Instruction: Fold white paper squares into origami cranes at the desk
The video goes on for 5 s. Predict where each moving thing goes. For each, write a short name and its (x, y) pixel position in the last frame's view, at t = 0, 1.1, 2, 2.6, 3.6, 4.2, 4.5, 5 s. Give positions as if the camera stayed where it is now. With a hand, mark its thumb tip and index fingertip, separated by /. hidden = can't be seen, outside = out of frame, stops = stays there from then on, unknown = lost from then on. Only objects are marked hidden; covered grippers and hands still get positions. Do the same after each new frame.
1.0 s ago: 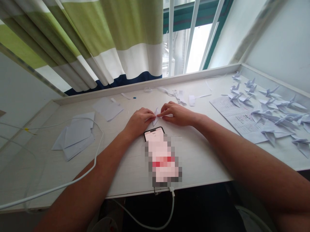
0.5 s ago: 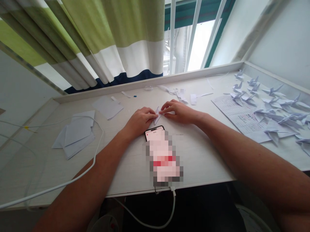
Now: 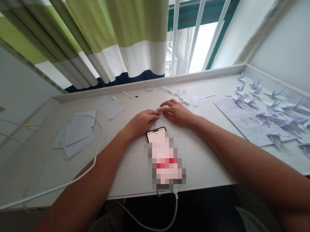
partly folded white origami paper: (159, 119) (158, 118) (155, 111) (155, 115) (156, 114) (156, 115) stops
left hand: (156, 119)/(162, 119) (155, 119)/(160, 119) (159, 112)/(155, 109) (159, 113)/(155, 114) (160, 114)/(156, 115) (161, 115)/(157, 116) stops
right hand: (163, 112)/(155, 111) (166, 109)/(163, 104) (155, 108)/(159, 109) (154, 106)/(157, 112) (160, 100)/(158, 107) (159, 105)/(159, 111) (161, 103)/(160, 108) (159, 100)/(159, 112)

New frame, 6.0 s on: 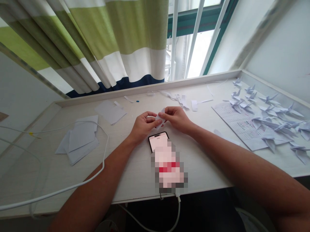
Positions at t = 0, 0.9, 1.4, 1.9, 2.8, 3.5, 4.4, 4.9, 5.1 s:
partly folded white origami paper: (160, 119) (161, 120) (155, 112) (157, 115) (156, 117) stops
left hand: (164, 121)/(157, 117) (166, 121)/(159, 124) (152, 113)/(154, 111) (160, 116)/(158, 112) (158, 114)/(150, 113) (157, 114)/(152, 114) (161, 118)/(152, 116) (157, 119)/(153, 112) (158, 117)/(153, 112)
right hand: (157, 113)/(163, 118) (160, 107)/(163, 117) (160, 106)/(161, 108) (159, 112)/(161, 105) (158, 115)/(156, 114) (158, 117)/(159, 116) (158, 115)/(155, 113) (159, 114)/(156, 110) (159, 114)/(156, 110)

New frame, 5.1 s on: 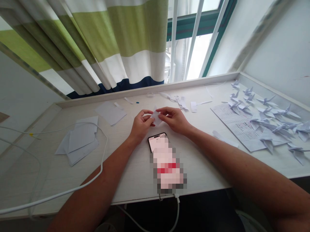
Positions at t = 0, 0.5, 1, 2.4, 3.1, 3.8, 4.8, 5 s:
right hand: (158, 115)/(155, 111) (159, 117)/(158, 115) (161, 116)/(158, 117) (157, 118)/(158, 107) (159, 117)/(157, 114) (158, 118)/(158, 116) (159, 119)/(156, 120) (159, 119)/(155, 113)

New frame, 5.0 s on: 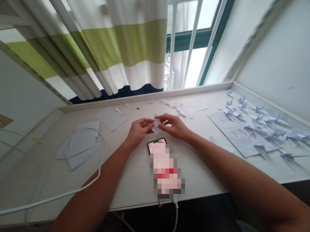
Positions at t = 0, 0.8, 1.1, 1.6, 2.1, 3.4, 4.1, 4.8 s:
left hand: (158, 123)/(154, 121) (159, 122)/(157, 122) (158, 120)/(157, 123) (159, 121)/(159, 125) (159, 121)/(159, 124) (157, 122)/(159, 126) (157, 119)/(157, 124) (159, 123)/(160, 127)
right hand: (159, 125)/(154, 119) (158, 122)/(159, 123) (158, 122)/(160, 126) (157, 125)/(160, 127) (157, 125)/(161, 127) (157, 123)/(161, 129) (158, 122)/(160, 128) (157, 123)/(164, 128)

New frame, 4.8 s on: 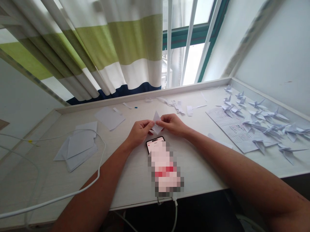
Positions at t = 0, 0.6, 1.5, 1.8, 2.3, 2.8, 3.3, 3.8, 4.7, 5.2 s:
left hand: (157, 121)/(158, 125) (155, 118)/(155, 122) (153, 124)/(152, 119) (149, 123)/(150, 121) (150, 127)/(154, 124) (146, 128)/(153, 121) (153, 125)/(153, 122) (152, 128)/(151, 120) (155, 127)/(156, 127) (155, 127)/(157, 122)
right hand: (155, 121)/(162, 126) (157, 120)/(154, 114) (159, 118)/(158, 119) (155, 125)/(152, 125) (155, 127)/(151, 127) (157, 125)/(156, 126) (156, 124)/(156, 126) (158, 120)/(158, 122) (157, 122)/(157, 125) (158, 120)/(158, 120)

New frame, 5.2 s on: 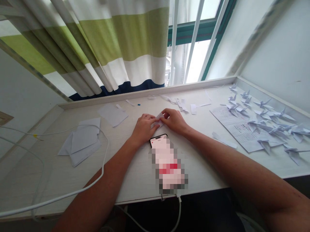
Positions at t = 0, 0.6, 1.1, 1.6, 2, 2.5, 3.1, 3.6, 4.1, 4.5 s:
left hand: (158, 125)/(160, 120) (149, 124)/(159, 122) (155, 124)/(159, 123) (156, 122)/(158, 121) (160, 125)/(161, 123) (157, 124)/(157, 126) (157, 123)/(156, 123) (156, 124)/(157, 123) (156, 123)/(157, 124) (155, 123)/(157, 121)
right hand: (162, 118)/(162, 117) (162, 117)/(160, 113) (163, 119)/(159, 121) (165, 122)/(161, 123) (163, 123)/(160, 123) (165, 122)/(163, 123) (165, 121)/(163, 122) (162, 127)/(156, 123) (166, 120)/(164, 121) (164, 120)/(163, 119)

